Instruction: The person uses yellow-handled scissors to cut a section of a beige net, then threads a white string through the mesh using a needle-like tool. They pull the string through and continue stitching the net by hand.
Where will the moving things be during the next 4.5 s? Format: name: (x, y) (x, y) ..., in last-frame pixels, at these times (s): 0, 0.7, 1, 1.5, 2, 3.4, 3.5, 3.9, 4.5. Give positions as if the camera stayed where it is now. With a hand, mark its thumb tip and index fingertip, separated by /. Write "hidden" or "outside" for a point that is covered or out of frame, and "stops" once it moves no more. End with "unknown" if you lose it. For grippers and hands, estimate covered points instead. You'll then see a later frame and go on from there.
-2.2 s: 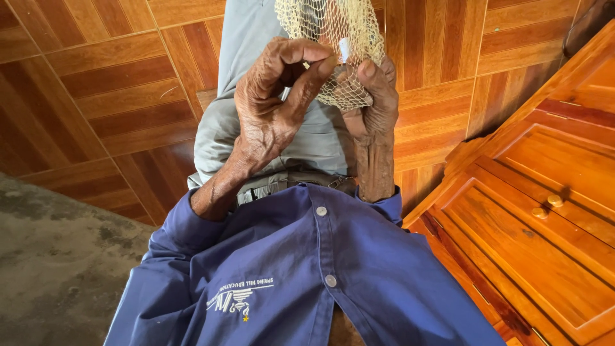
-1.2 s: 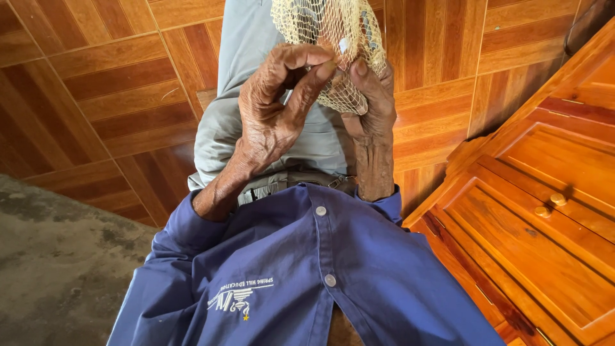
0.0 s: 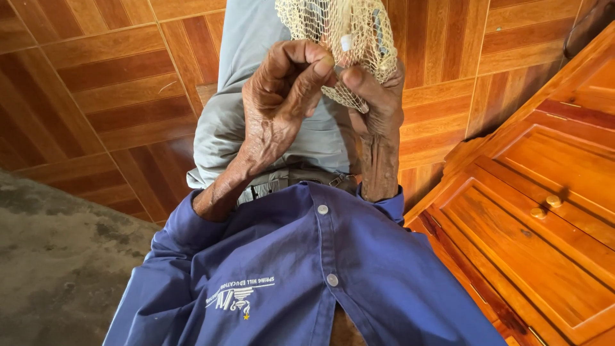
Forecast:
right hand: (350, 77)/(359, 46) (356, 71)/(367, 57) (353, 67)/(358, 42) (347, 70)/(358, 53) (344, 67)/(352, 41) (343, 67)/(349, 46) (344, 66)/(345, 54) (350, 71)/(356, 43) (348, 73)/(354, 64)

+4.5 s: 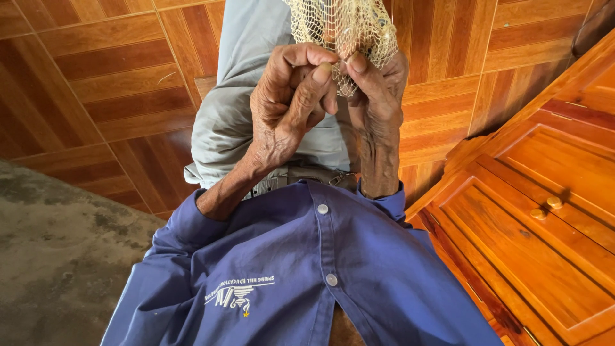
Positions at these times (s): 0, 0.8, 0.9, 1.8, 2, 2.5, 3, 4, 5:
left hand: (325, 78)/(330, 57) (330, 79)/(331, 59) (330, 79)/(331, 59) (327, 68)/(328, 55) (326, 68)/(327, 56) (317, 62)/(319, 50) (322, 62)/(322, 50) (318, 67)/(322, 45) (334, 74)/(324, 58)
right hand: (353, 70)/(359, 60) (351, 67)/(357, 47) (352, 68)/(361, 45) (353, 71)/(362, 55) (354, 69)/(363, 46) (350, 75)/(370, 55) (349, 81)/(371, 75) (347, 68)/(352, 71) (349, 66)/(350, 67)

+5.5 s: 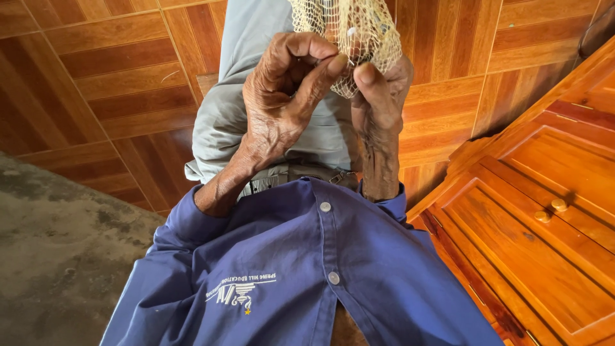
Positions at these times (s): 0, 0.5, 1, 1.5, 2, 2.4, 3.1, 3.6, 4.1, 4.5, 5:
beige mesh net: (350, 37) (347, 32) (351, 30) (351, 30) (355, 28) (357, 25) (353, 26) (343, 30) stops
white string: hidden hidden hidden hidden hidden hidden hidden hidden (305, 76) (301, 85) (312, 95)
left hand: (341, 71)/(329, 58) (330, 68)/(326, 44) (331, 70)/(326, 56) (336, 72)/(334, 58) (339, 69)/(337, 59) (341, 73)/(341, 59) (340, 75)/(337, 63) (325, 69)/(323, 62) (293, 91)/(290, 84) (296, 74)/(298, 78) (302, 99)/(300, 115)
right hand: (350, 66)/(332, 65) (358, 65)/(381, 74) (367, 59)/(387, 71) (367, 58)/(385, 72) (371, 61)/(389, 73) (367, 60)/(381, 69) (370, 60)/(380, 77) (364, 62)/(370, 80) (368, 63)/(364, 60) (364, 61)/(365, 69) (367, 62)/(390, 77)

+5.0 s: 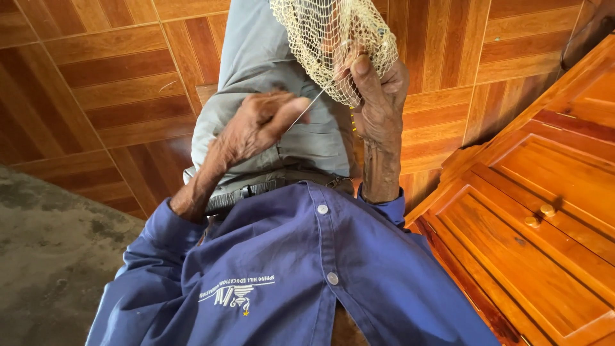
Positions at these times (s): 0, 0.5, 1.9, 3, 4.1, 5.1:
beige mesh net: (339, 44) (350, 43) (352, 45) (356, 41) (349, 43) (365, 45)
white netting needle: hidden (203, 71) (265, 48) (336, 65) (333, 88) (314, 137)
white string: (311, 104) (273, 65) hidden hidden hidden (354, 91)
left hand: (301, 107)/(299, 122) (211, 78)/(230, 80) (243, 41)/(249, 22) (341, 71)/(347, 30) (326, 121)/(340, 101) (322, 150)/(320, 145)
right hand: (363, 74)/(384, 87) (369, 67)/(384, 82) (368, 68)/(372, 63) (349, 82)/(353, 63) (354, 75)/(361, 61) (375, 70)/(406, 40)

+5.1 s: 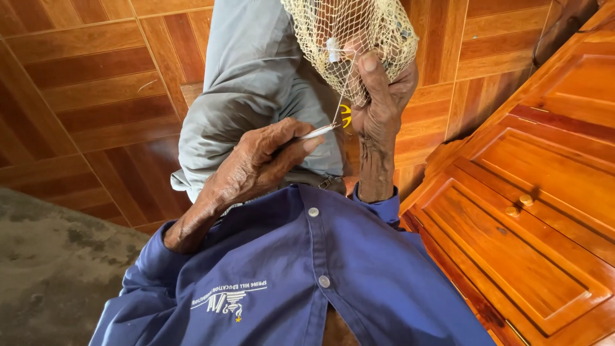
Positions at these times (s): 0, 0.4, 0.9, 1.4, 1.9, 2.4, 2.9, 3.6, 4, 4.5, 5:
white netting needle: (306, 138) (309, 148) (311, 152) (279, 123) (308, 66) (302, 59) (305, 60) stops
white string: (344, 91) (351, 97) (352, 101) hidden hidden hidden hidden hidden hidden hidden hidden
left hand: (314, 151)/(312, 146) (317, 159)/(315, 154) (318, 165)/(317, 160) (304, 136)/(305, 123) (339, 74)/(338, 53) (334, 68)/(337, 64) (329, 64)/(337, 50) (335, 62)/(344, 51) (333, 64)/(340, 48) stops
right hand: (363, 69)/(393, 39) (375, 69)/(403, 23) (352, 79)/(378, 61) (379, 71)/(404, 31) (380, 72)/(399, 49) (372, 73)/(395, 41) (360, 80)/(386, 42) (356, 79)/(370, 68) (356, 75)/(371, 59) (362, 73)/(376, 57) (358, 78)/(368, 68)

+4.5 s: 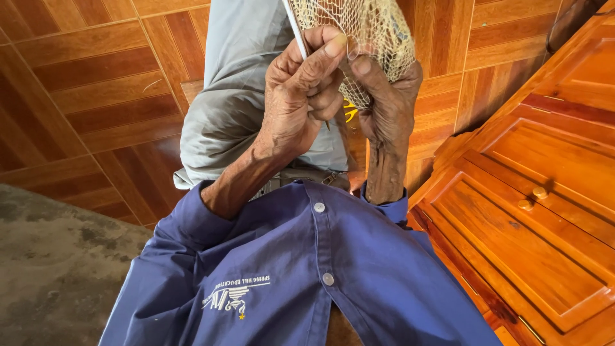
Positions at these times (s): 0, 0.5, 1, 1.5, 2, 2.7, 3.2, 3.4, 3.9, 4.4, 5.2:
beige mesh net: (357, 42) (356, 41) (356, 41) (355, 41) (351, 41) (346, 41) (347, 40) (346, 39) (341, 38) (341, 34) (346, 29)
white netting needle: (305, 54) (305, 53) (305, 53) (306, 53) (280, 64) (240, 80) (271, 103) (274, 104) (282, 107) (281, 114) (278, 121)
white string: hidden hidden hidden hidden hidden (305, 65) (336, 88) stops
left hand: (328, 54)/(337, 42) (327, 53)/(334, 42) (328, 55)/(336, 41) (328, 54)/(335, 41) (311, 66)/(320, 44) (274, 75)/(288, 63) (303, 103)/(313, 99) (307, 106)/(314, 104) (313, 110)/(321, 107) (311, 117)/(319, 115) (309, 124)/(318, 121)
right hand: (361, 65)/(375, 49) (356, 72)/(367, 61) (355, 70)/(367, 63) (362, 64)/(362, 67) (365, 64)/(376, 61) (362, 62)/(368, 55) (361, 69)/(373, 57) (355, 71)/(362, 56) (354, 80)/(352, 60) (343, 74)/(350, 55) (360, 59)/(374, 56)

